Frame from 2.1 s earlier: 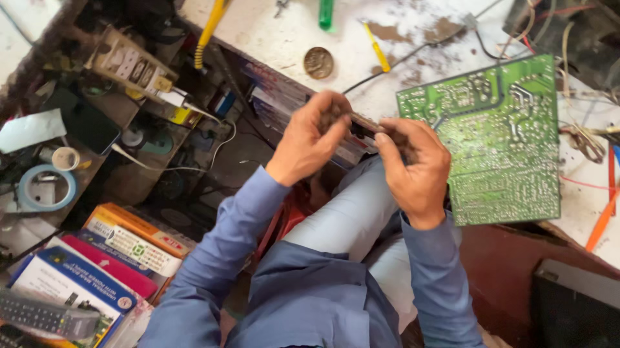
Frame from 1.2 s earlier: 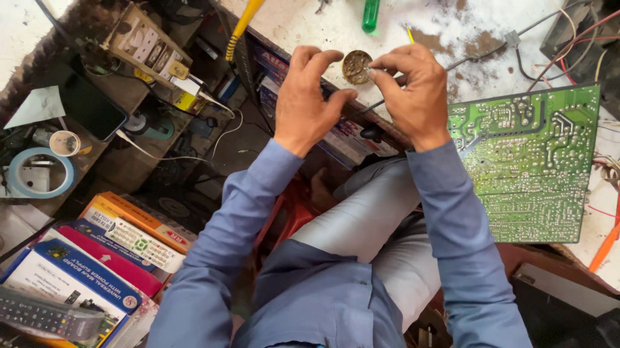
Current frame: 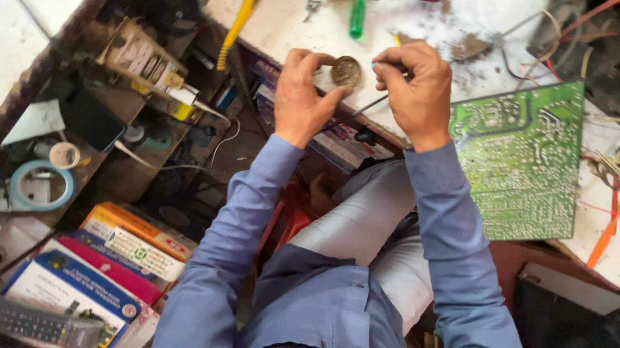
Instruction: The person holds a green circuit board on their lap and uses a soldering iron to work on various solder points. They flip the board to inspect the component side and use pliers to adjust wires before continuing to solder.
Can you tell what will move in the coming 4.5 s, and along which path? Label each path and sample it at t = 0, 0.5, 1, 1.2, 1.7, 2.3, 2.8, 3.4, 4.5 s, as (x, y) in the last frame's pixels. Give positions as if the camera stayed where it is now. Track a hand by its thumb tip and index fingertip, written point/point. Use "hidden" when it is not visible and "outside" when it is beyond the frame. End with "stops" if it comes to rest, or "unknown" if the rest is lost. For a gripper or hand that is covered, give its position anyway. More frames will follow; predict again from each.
large green circuit board: (518, 159) (518, 159) (499, 160) (504, 162) (514, 165) (537, 189) (546, 193) (564, 202) (564, 202)
yellow soldering iron: (242, 17) (242, 17) (242, 17) (242, 17) (242, 17) (242, 17) (242, 17) (242, 17) (409, 239)
tiny blue electronic component: (374, 65) (575, 273) (557, 262) (556, 259) (589, 263) (595, 257) (601, 252) hidden (418, 116)
left hand: (347, 90)/(331, 64) (481, 95)/(477, 88) (569, 62)/(531, 98) (586, 64)/(545, 102) (571, 72)/(527, 94) (539, 113)/(523, 128) (533, 122)/(525, 128) (336, 74)/(330, 63) (467, 281)/(470, 268)
right hand: (381, 63)/(378, 61) (568, 275)/(574, 274) (558, 267)/(553, 260) (559, 267)/(552, 259) (587, 272)/(583, 266) (618, 256)/(619, 257) (596, 256)/(597, 255) (446, 135)/(445, 132) (456, 265)/(487, 266)

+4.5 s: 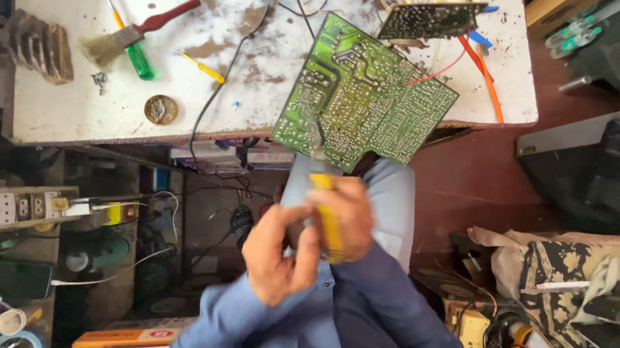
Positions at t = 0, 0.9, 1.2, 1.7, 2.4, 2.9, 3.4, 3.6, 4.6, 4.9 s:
large green circuit board: (363, 97) (336, 89) (353, 95) (369, 91) (337, 89) (361, 90) (359, 90) (358, 90) (339, 91) (341, 92)
yellow soldering iron: (325, 198) (503, 162) (475, 243) (231, 134) (325, 146) (412, 140) (403, 131) (402, 131) (472, 157) (475, 161)
left hand: (306, 220)/(299, 207) (266, 53)/(278, 68) (282, 78)/(305, 87) (295, 89)/(307, 83) (256, 69)/(285, 72) (291, 76)/(313, 78) (287, 76)/(310, 77) (286, 76)/(310, 77) (266, 74)/(291, 81) (268, 71)/(295, 79)
right hand: (310, 208)/(321, 194) (520, 166)/(502, 163) (492, 258)/(479, 226) (184, 133)/(190, 123) (347, 147)/(326, 129) (427, 137)/(416, 144) (418, 127)/(406, 131) (418, 127)/(404, 130) (487, 157)/(474, 156) (486, 160)/(474, 157)

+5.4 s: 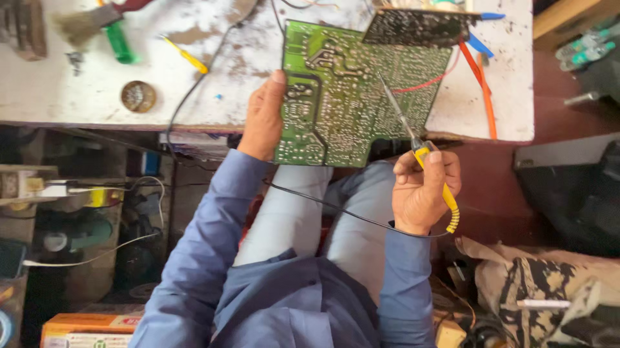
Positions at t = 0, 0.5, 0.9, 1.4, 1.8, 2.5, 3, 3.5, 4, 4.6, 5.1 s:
yellow soldering iron: (424, 159) (406, 146) (399, 146) (384, 157) stops
right hand: (437, 156)/(431, 159) (418, 139)/(411, 143) (413, 139)/(400, 142) (387, 151)/(389, 144) (383, 153)/(388, 143) (375, 147)/(384, 135) (377, 145)/(386, 135) (381, 146)/(389, 137) (379, 145)/(387, 138) stops

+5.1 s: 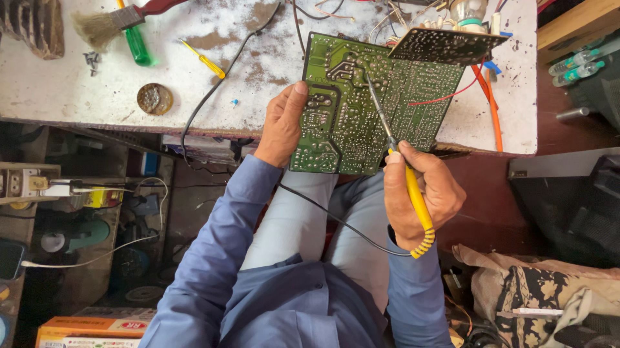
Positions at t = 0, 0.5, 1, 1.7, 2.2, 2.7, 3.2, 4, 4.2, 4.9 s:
large green circuit board: (373, 104) (368, 103) (351, 105) (372, 106) stops
yellow soldering iron: (403, 167) (417, 185) (477, 185) (407, 172) (402, 164) (394, 164) (412, 158) (406, 162) (399, 164) (400, 165)
left hand: (299, 87)/(322, 89) (294, 85)/(317, 88) (276, 83)/(300, 87) (299, 88)/(321, 90) stops
right hand: (397, 153)/(405, 145) (414, 174)/(424, 167) (488, 186)/(477, 179) (411, 167)/(413, 160) (403, 157)/(405, 149) (392, 159)/(397, 150) (422, 153)/(417, 152) (415, 157)/(411, 152) (403, 158)/(404, 150) (405, 157)/(406, 150)

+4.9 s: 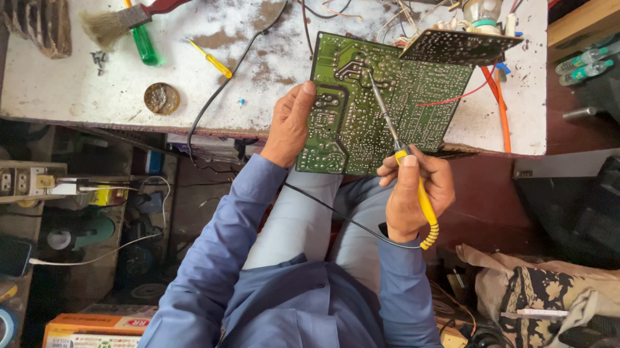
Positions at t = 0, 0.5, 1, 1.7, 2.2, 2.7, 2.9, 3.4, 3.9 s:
large green circuit board: (379, 104) (363, 104) (361, 100) (378, 90) (369, 102) (379, 101) stops
yellow soldering iron: (406, 164) (487, 186) (486, 192) (189, 134) (325, 174) (399, 165) (397, 163) (407, 161) (413, 158)
left hand: (307, 87)/(329, 90) (290, 84)/(311, 91) (293, 97)/(295, 74) (323, 85)/(323, 69) (312, 81)/(329, 82) (311, 83)/(332, 86) stops
right hand: (412, 157)/(412, 150) (503, 181)/(489, 180) (505, 191)/(492, 189) (164, 128)/(167, 115) (317, 156)/(316, 141) (402, 159)/(404, 146) (398, 156)/(401, 143) (411, 155)/(411, 143) (421, 151)/(415, 142)

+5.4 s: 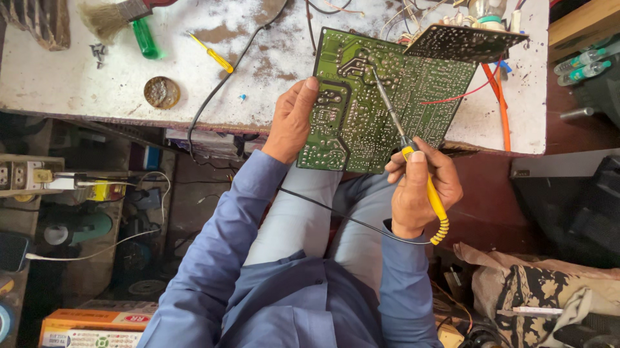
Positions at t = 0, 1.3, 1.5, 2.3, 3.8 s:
large green circuit board: (382, 102) (360, 101) (375, 103) stops
yellow soldering iron: (414, 162) (473, 190) (427, 176) (401, 168) (478, 195)
left hand: (311, 82)/(333, 84) (290, 81)/(310, 89) (298, 85)/(320, 87) (304, 86)/(326, 88) (308, 83)/(327, 86)
right hand: (419, 154)/(417, 141) (491, 188)/(479, 176) (431, 172)/(433, 159) (399, 158)/(403, 144) (493, 196)/(480, 188)

